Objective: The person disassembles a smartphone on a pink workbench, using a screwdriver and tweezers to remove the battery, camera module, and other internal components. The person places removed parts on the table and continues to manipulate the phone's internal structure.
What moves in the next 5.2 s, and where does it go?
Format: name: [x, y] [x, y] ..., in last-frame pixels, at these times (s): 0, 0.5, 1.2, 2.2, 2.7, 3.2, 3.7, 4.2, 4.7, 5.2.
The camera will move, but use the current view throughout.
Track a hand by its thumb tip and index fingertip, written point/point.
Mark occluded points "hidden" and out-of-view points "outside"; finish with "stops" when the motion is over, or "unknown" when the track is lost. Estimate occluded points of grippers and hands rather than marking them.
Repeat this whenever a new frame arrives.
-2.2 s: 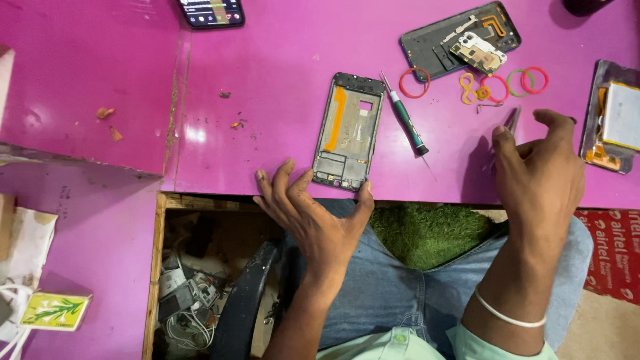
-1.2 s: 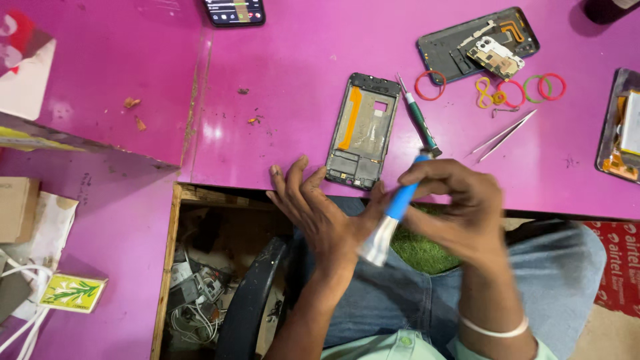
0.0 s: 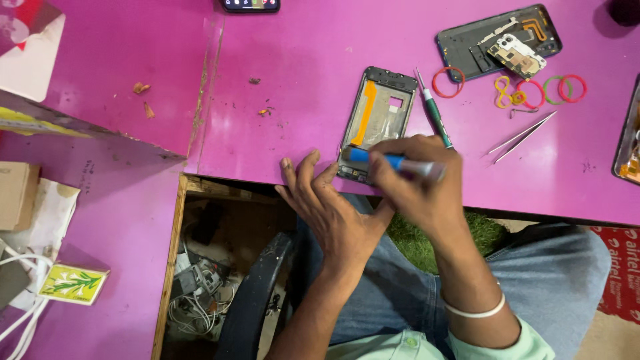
blue-handled brush: [393, 162] [391, 170] [392, 167] [397, 169] [395, 166] [392, 163] [397, 166] [393, 180] stops
right hand: [373, 166]/[376, 159] [376, 163]/[376, 158] [377, 166]/[378, 163] [375, 165]/[374, 158] [380, 170]/[380, 157] [374, 163]/[373, 154] [372, 163]/[370, 155] [371, 178]/[365, 167] [376, 184]/[366, 174] [371, 174]/[364, 164]

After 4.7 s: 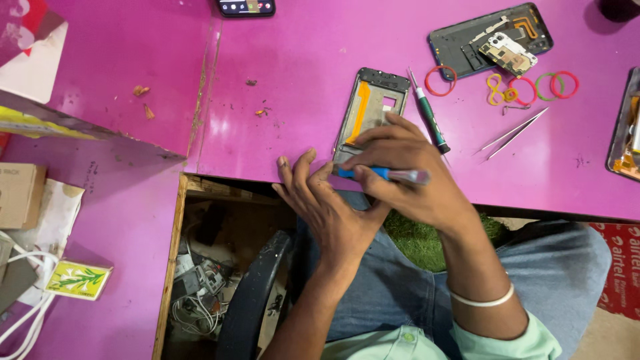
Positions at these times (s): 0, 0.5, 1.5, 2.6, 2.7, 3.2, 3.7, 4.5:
blue-handled brush: [381, 174] [377, 172] [397, 164] [602, 132] [590, 129] [597, 129] [563, 128] [587, 136]
right hand: [364, 178]/[355, 168] [360, 169]/[353, 159] [387, 165]/[379, 154] [590, 114]/[593, 114] [556, 131]/[589, 120] [530, 150]/[596, 112] [541, 145]/[590, 117] [528, 134]/[525, 125]

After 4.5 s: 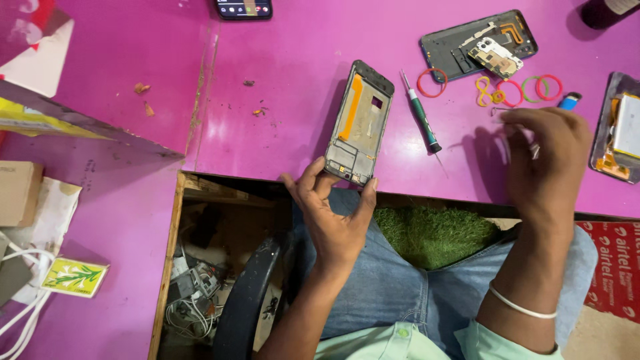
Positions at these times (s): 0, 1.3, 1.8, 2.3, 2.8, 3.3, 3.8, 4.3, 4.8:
phone mid-frame with orange flex cable: [360, 123] [324, 150] [321, 158] [357, 136] [357, 154] [355, 153] [341, 170] [352, 174] [354, 176]
metal tweezers: hidden [402, 180] [463, 146] [460, 142] [460, 142] [458, 137] [462, 149] [448, 169] [429, 163]
left hand: [376, 185]/[324, 161] [265, 134]/[337, 114] [257, 144]/[336, 123] [362, 172]/[343, 120] [394, 184]/[355, 127] [380, 179]/[345, 121] [298, 142]/[361, 125] [313, 148]/[372, 135] [315, 153]/[374, 145]
right hand: [515, 131]/[512, 123] [372, 193]/[377, 181] [439, 143]/[436, 148] [443, 138]/[436, 145] [441, 139]/[436, 147] [443, 141]/[434, 135] [476, 134]/[459, 108] [431, 153]/[438, 142] [407, 156]/[421, 138]

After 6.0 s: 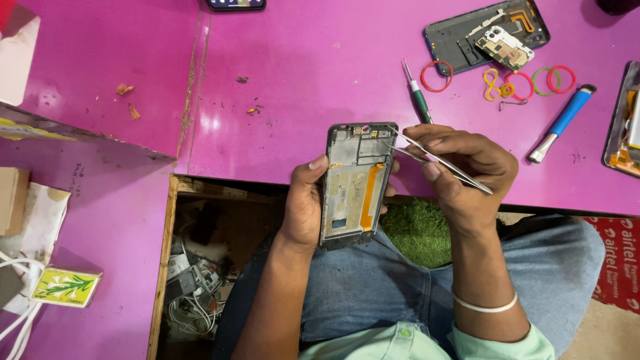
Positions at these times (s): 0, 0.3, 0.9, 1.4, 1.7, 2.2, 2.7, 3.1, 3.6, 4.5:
phone mid-frame with orange flex cable: [357, 185] [358, 186] [360, 194] [363, 198] [364, 199] [360, 198] [362, 203] [364, 200] [362, 200] [371, 213]
metal tweezers: [443, 163] [441, 162] [445, 163] [452, 165] [453, 165] [445, 166] [440, 167] [461, 166] [447, 183] [432, 225]
left hand: [319, 157]/[378, 149] [320, 158]/[379, 150] [320, 152]/[386, 154] [324, 153]/[391, 154] [326, 153]/[391, 161] [322, 150]/[391, 150] [323, 148]/[394, 155] [323, 155]/[394, 158] [321, 164]/[366, 120] [373, 202]/[362, 160]
right hand: [428, 163]/[433, 154] [427, 160]/[431, 152] [434, 168]/[435, 152] [438, 169]/[442, 153] [439, 169]/[442, 153] [430, 170]/[434, 155] [429, 171]/[432, 160] [463, 167]/[455, 147] [424, 174]/[438, 165] [405, 215]/[419, 204]

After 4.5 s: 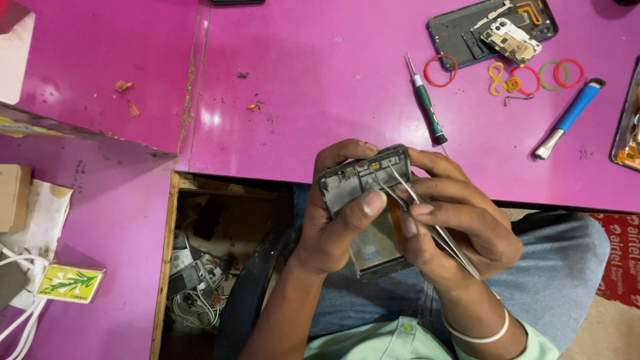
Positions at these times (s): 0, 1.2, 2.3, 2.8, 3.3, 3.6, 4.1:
phone mid-frame with orange flex cable: [372, 212] [366, 192] [364, 193] [358, 188] [340, 181] [330, 180] [333, 183]
metal tweezers: [435, 225] [394, 217] [401, 210] [383, 209] [432, 183] hidden hidden
left hand: [375, 201]/[364, 158] [354, 173]/[361, 139] [357, 168]/[360, 138] [343, 163]/[351, 132] [292, 156]/[318, 110] [261, 160]/[298, 110] [265, 158]/[307, 109]
right hand: [407, 215]/[421, 204] [367, 198]/[376, 188] [376, 194]/[380, 182] [359, 195]/[358, 179] [428, 174]/[428, 156] [597, 108]/[593, 99] [601, 53]/[598, 49]

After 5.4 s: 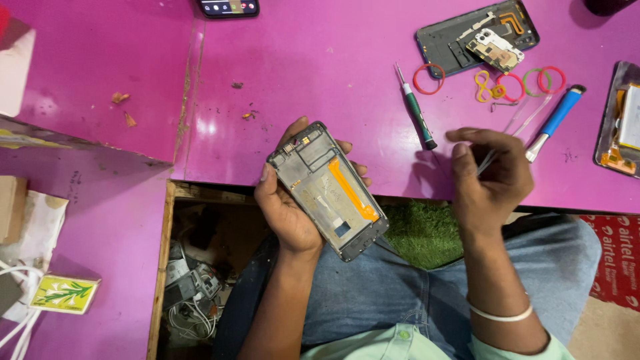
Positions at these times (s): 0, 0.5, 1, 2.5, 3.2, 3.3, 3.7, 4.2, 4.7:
phone mid-frame with orange flex cable: [328, 190] [326, 191] [326, 191] [328, 191] [358, 160] [363, 156] [375, 163] [387, 156] [388, 155]
metal tweezers: [510, 135] [557, 38] [554, 37] [561, 31] [415, 156] [416, 148] [424, 155] [464, 171] [434, 176]
phone motherboard with silver shields: [494, 50] [493, 49] [504, 32] [489, 46] [496, 51] stops
left hand: [265, 166]/[309, 120] [260, 164]/[307, 118] [262, 163]/[308, 119] [263, 164]/[309, 120] [302, 171]/[246, 100] [321, 185]/[260, 102] [348, 196]/[315, 127] [360, 195]/[327, 136] [357, 202]/[322, 131]
right hand: [464, 140]/[473, 138] [491, 78]/[544, 43] [499, 58]/[541, 29] [480, 60]/[529, 29] [377, 205]/[399, 154] [386, 199]/[401, 147] [398, 193]/[403, 159] [489, 184]/[464, 128] [414, 164]/[431, 150]

